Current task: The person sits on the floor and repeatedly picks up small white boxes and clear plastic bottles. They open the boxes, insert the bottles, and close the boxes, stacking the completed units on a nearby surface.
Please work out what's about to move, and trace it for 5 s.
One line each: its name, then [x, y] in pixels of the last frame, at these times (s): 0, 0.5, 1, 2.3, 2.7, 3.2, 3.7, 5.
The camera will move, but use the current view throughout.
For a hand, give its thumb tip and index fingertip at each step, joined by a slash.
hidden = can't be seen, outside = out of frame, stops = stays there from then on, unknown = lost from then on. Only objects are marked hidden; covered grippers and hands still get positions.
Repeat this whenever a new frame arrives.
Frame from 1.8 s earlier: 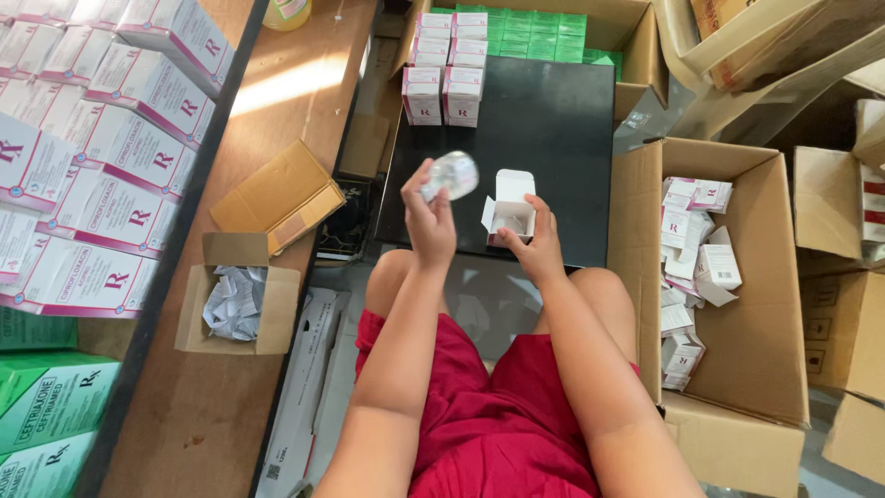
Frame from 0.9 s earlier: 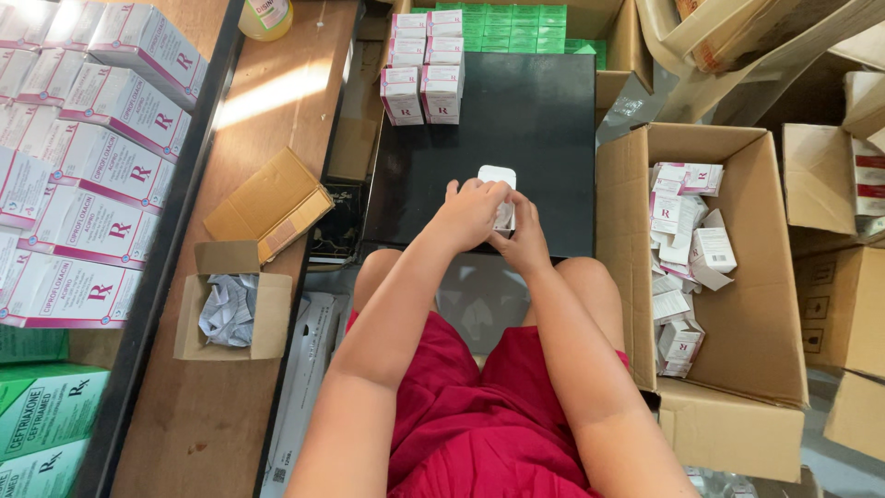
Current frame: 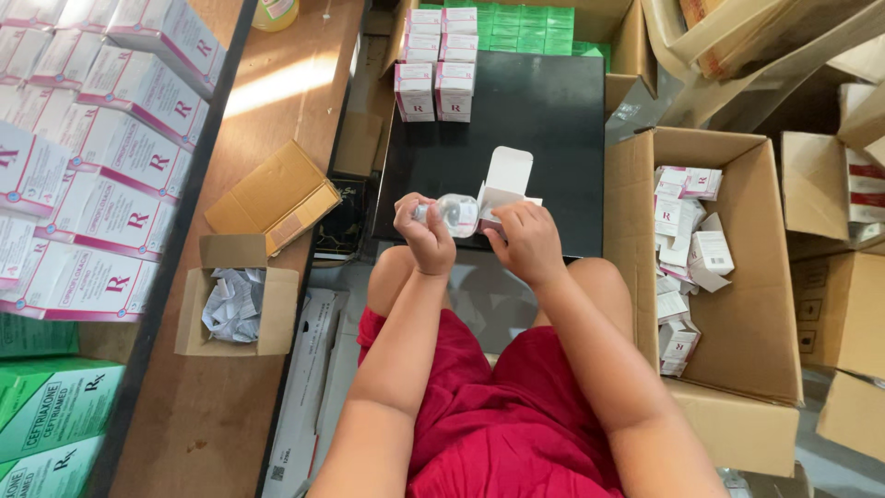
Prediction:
clear plastic bottle: [454, 214] hidden hidden [500, 241] [527, 257] [549, 234] [515, 239] [516, 202]
folded paper leaflet: hidden hidden hidden [505, 255] [520, 246] [539, 236] [503, 249] hidden
left hand: [434, 205]/[416, 199] [504, 237]/[490, 195] [501, 231]/[497, 197] [499, 263]/[486, 217] [516, 274]/[525, 244] [541, 253]/[524, 211] [534, 256]/[502, 208] [523, 235]/[488, 181]
right hand: [485, 232]/[493, 210] [502, 235]/[503, 230] [506, 229]/[507, 225] [511, 256]/[536, 215] [511, 281]/[526, 232] [528, 250]/[577, 223] [526, 256]/[540, 223] [513, 214]/[511, 180]

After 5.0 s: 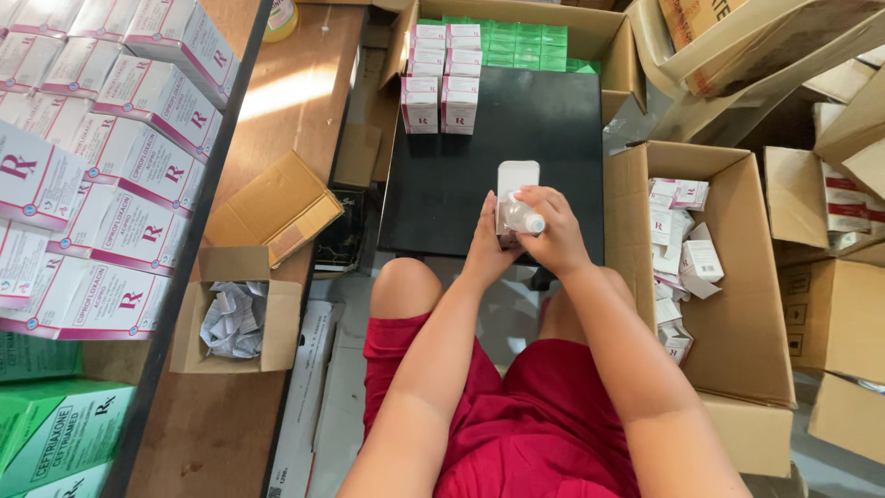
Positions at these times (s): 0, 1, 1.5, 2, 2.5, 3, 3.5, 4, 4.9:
white and pink medicine box: [514, 205] [514, 215] [518, 218] [513, 217] [516, 220] [516, 216] [517, 216] [544, 83] [513, 71]
left hand: [524, 247]/[489, 194] [511, 243]/[497, 195] [511, 243]/[495, 209] [509, 244]/[505, 217] [505, 239]/[493, 199] [509, 247]/[500, 201] [506, 247]/[495, 195] [520, 243]/[479, 205] [512, 239]/[476, 206]
right hand: [518, 227]/[517, 194] [502, 244]/[511, 203] [502, 248]/[529, 216] [524, 227]/[534, 203] [521, 235]/[518, 221] [518, 226]/[519, 220] [513, 238]/[515, 226] [543, 107]/[548, 88] [590, 156]/[598, 129]

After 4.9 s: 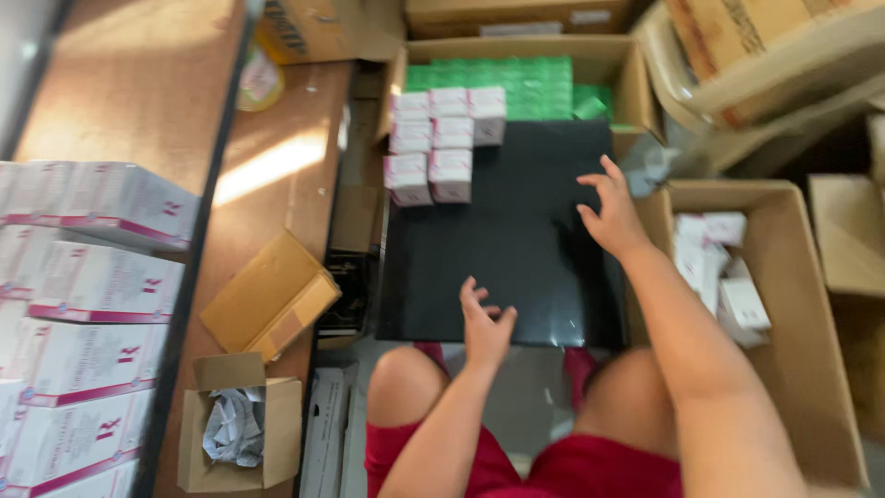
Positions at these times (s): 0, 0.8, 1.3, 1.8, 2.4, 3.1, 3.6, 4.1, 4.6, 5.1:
clear plastic bottle: hidden hidden hidden hidden hidden [557, 309] [494, 295] [508, 312] [457, 279] [457, 279]
left hand: [512, 310]/[469, 279] [653, 419]/[649, 358] [726, 464]/[725, 433] [738, 474]/[733, 450] [747, 482]/[738, 451] [589, 346]/[570, 308] [537, 302]/[503, 281] [550, 317]/[518, 293] [516, 295]/[477, 283] [522, 295]/[488, 278]
right hand: [584, 208]/[587, 180] outside outside outside outside [636, 430]/[662, 406] [680, 360]/[688, 354] [700, 299]/[684, 295] [720, 308]/[704, 306] [703, 287]/[684, 282]

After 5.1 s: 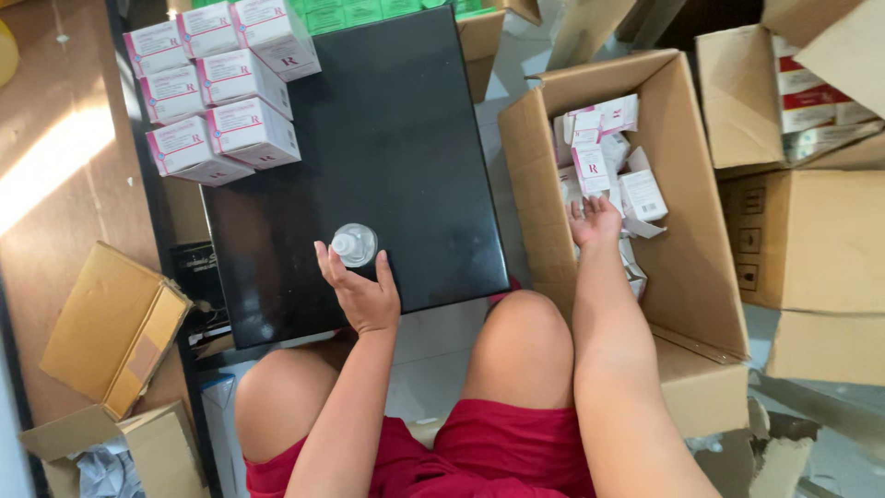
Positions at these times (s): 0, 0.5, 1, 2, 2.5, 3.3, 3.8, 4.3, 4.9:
white and pink medicine box: [592, 172] [694, 300] [376, 434] [328, 436] [301, 487] [280, 454] [283, 429] [296, 411] [359, 426]
left hand: [383, 254]/[328, 247] [323, 281]/[254, 280] [392, 337]/[389, 320] [364, 353]/[388, 321] [343, 360]/[356, 311] [340, 342]/[345, 306] [347, 348]/[333, 312] [373, 349]/[337, 309] [428, 373]/[351, 361]
right hand: [605, 189]/[587, 186] [621, 255]/[618, 205] [420, 367]/[419, 334] [412, 344]/[409, 313] [403, 394]/[396, 349] [397, 381]/[401, 349] [395, 372]/[404, 339] [391, 376]/[405, 321] [397, 347]/[400, 299]

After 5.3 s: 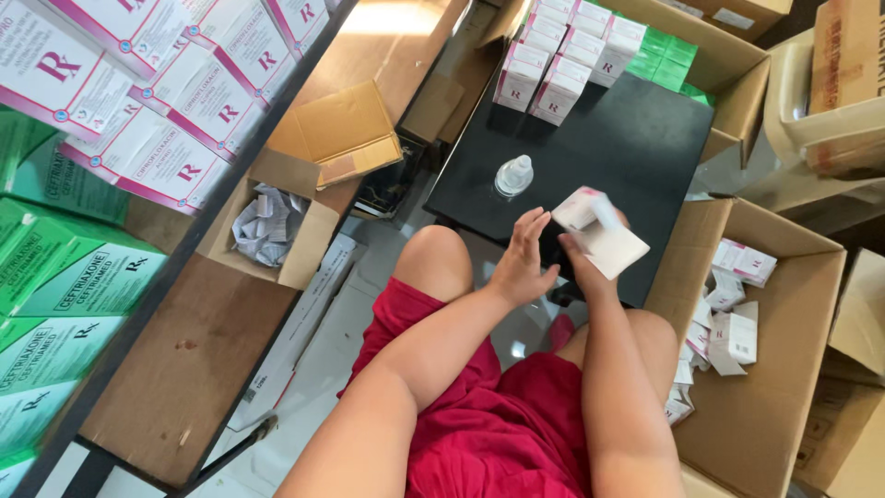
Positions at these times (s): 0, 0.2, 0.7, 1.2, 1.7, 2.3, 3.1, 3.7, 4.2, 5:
white and pink medicine box: [595, 228] [588, 228] [615, 220] [616, 249] [588, 277] [602, 249] [614, 255] stops
clear plastic bottle: [514, 176] [514, 176] [514, 176] [514, 176] [514, 176] [514, 176] [523, 177] [533, 235] [550, 244] [593, 258]
folded paper leaflet: hidden hidden hidden hidden hidden [595, 224] [597, 215] [596, 216] [554, 198] [570, 225]
left hand: [555, 265]/[544, 214] [549, 261]/[545, 210] [524, 241]/[541, 204] [532, 237]/[531, 204] [536, 250]/[560, 229] [554, 257]/[537, 208] [532, 186]/[513, 152] [540, 228]/[528, 187] [549, 248]/[545, 205] [565, 275]/[568, 215]
right hand: [562, 240]/[590, 214] [552, 253]/[567, 227] [622, 238]/[639, 225] [568, 254]/[567, 223] [563, 262]/[554, 248] [594, 244]/[595, 238] [581, 246]/[585, 240] [587, 251]/[588, 242] [542, 267]/[555, 248] [563, 264]/[605, 221]

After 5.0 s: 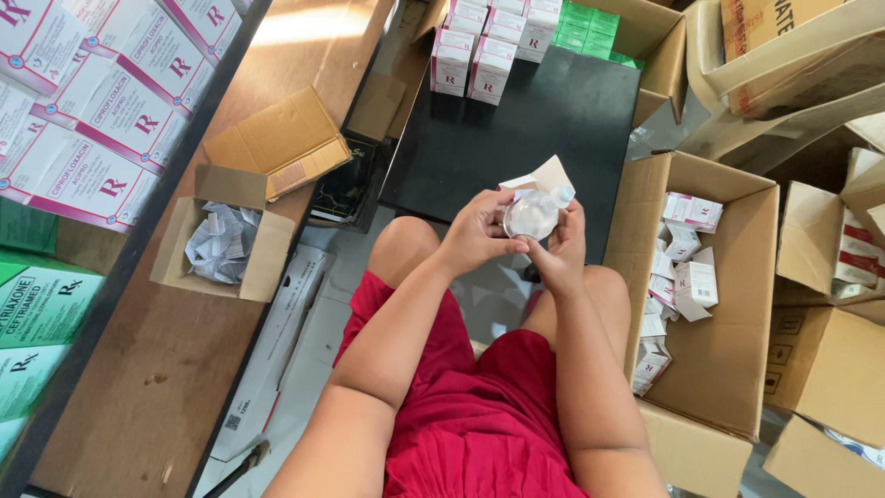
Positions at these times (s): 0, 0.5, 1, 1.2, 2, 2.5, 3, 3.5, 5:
white and pink medicine box: [542, 183] [542, 183] [556, 195] [552, 195] [536, 198] [536, 197] [537, 198] [533, 201] [524, 191]
clear plastic bottle: [534, 214] [516, 203] [528, 192] [523, 184] [527, 195] [530, 191] [538, 204] [534, 210] hidden
left hand: [524, 249]/[520, 193] [512, 232]/[501, 192] [525, 214]/[513, 190] [525, 207]/[503, 173] [530, 214]/[514, 179] [526, 216]/[509, 184] [532, 247]/[518, 206] [522, 234]/[497, 189] [524, 236]/[528, 213]
right hand: [521, 238]/[554, 194] [535, 233]/[552, 194] [512, 235]/[518, 210] [513, 234]/[518, 223] [519, 221]/[535, 224] [534, 220]/[548, 208] [521, 219]/[554, 191] [523, 225]/[548, 204] [554, 214]/[590, 193]

